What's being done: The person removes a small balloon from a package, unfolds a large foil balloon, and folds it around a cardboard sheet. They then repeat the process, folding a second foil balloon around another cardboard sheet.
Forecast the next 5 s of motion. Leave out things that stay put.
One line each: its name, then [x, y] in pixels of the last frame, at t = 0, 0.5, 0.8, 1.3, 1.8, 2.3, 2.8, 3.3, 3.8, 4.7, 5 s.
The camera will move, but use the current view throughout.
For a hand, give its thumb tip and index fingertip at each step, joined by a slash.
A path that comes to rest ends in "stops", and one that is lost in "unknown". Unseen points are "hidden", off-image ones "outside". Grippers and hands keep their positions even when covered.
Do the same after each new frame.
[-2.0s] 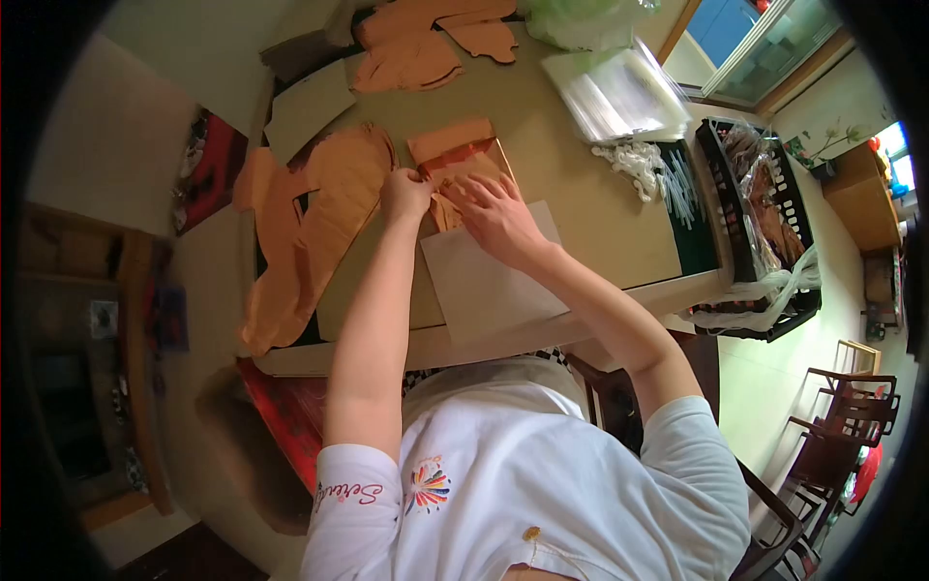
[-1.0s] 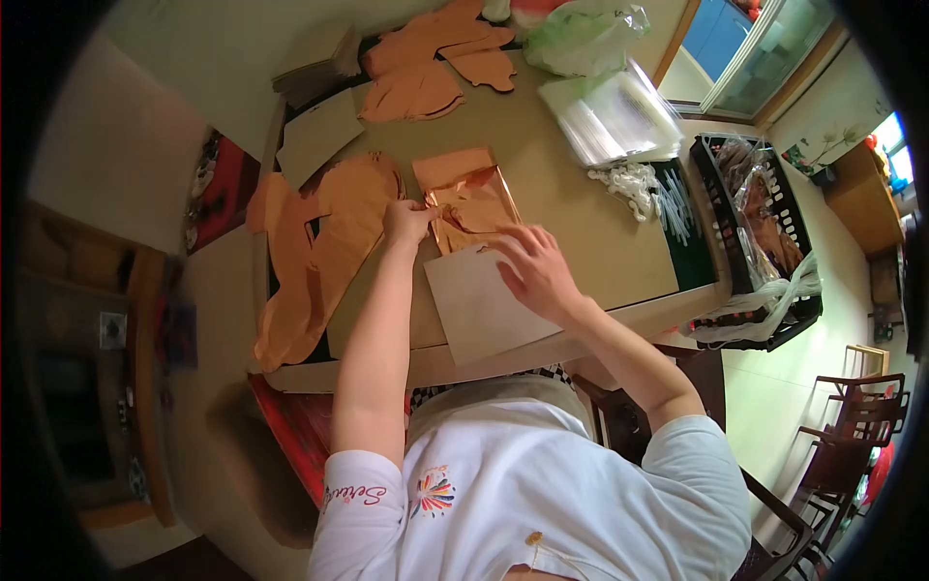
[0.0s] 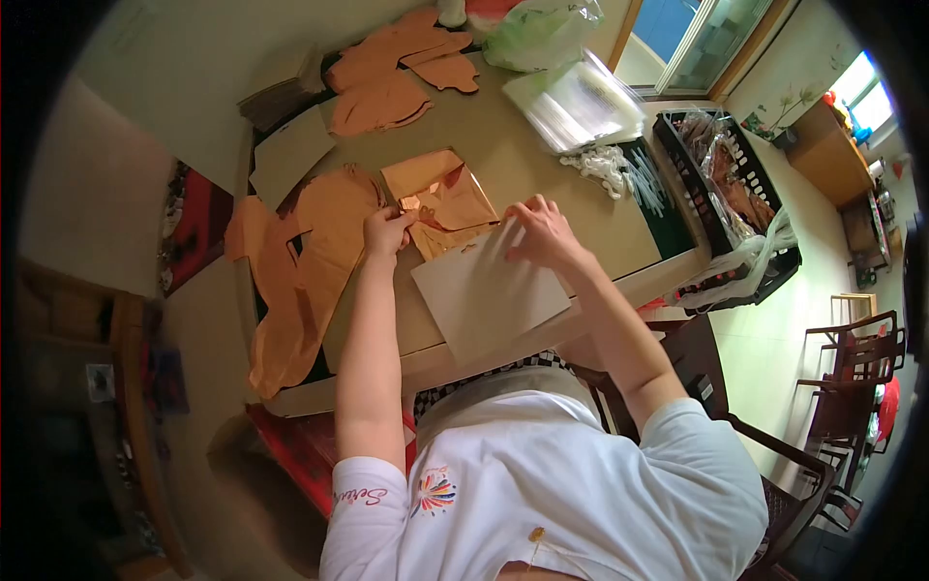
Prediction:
folded rose-gold foil balloon: [441, 202] [431, 194] [433, 192] [433, 184] [434, 182] [466, 245] [458, 254] stops
cardboard sheet with hang slot: [489, 290] [472, 269] stops
left hand: [415, 213]/[410, 217] [415, 212]/[412, 216] [415, 213]/[412, 218] [413, 213]/[410, 208] [412, 214]/[409, 211] [417, 250]/[422, 242] [410, 244]/[409, 227] [401, 250]/[399, 233] [429, 242]/[417, 221] [417, 270]/[413, 267] [421, 264]/[416, 267]
right hand: [511, 252]/[516, 221] [472, 217]/[461, 191] [460, 256]/[450, 228] [454, 255]/[451, 224] [467, 270]/[465, 235] [487, 260]/[472, 242] [454, 246]/[441, 215] [459, 254]/[446, 224] [463, 256]/[448, 230] [441, 249]/[427, 226] [443, 252]/[426, 231]

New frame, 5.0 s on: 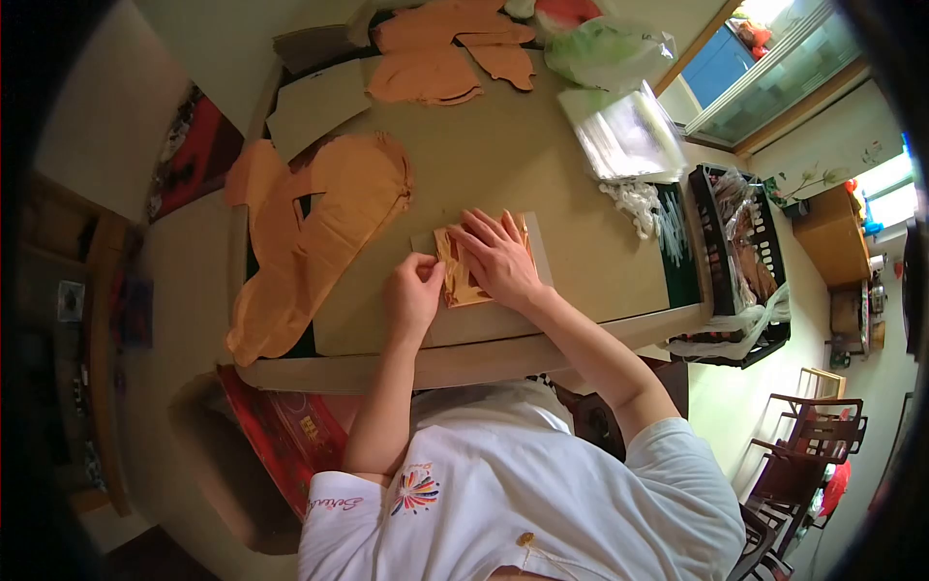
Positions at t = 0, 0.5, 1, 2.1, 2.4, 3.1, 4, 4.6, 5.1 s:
left hand: [441, 260]/[434, 262] [438, 263]/[437, 272] [443, 269]/[438, 266] [443, 285]/[430, 276] [447, 298]/[437, 285] [449, 261]/[441, 270] [452, 268]/[450, 272] [447, 277]/[438, 267] [460, 262]/[446, 271]

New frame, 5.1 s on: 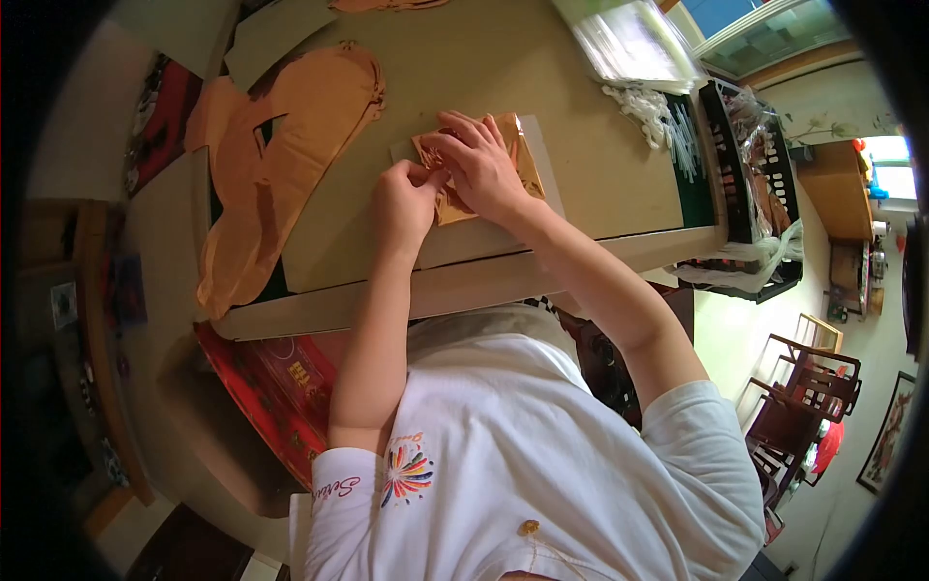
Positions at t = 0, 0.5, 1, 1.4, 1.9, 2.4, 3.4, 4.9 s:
left hand: [443, 169]/[427, 181] [435, 181]/[439, 190] [437, 222]/[437, 197] [449, 247]/[449, 217] [448, 247]/[448, 214] [482, 165]/[466, 116] [460, 149]/[446, 114] [457, 159]/[438, 118]
right hand: [442, 168]/[428, 142] [432, 170]/[424, 153] [429, 174]/[420, 151] [429, 182]/[422, 130] [411, 121]/[408, 89] [542, 126]/[537, 105] [472, 145]/[463, 115] [455, 150]/[456, 111]

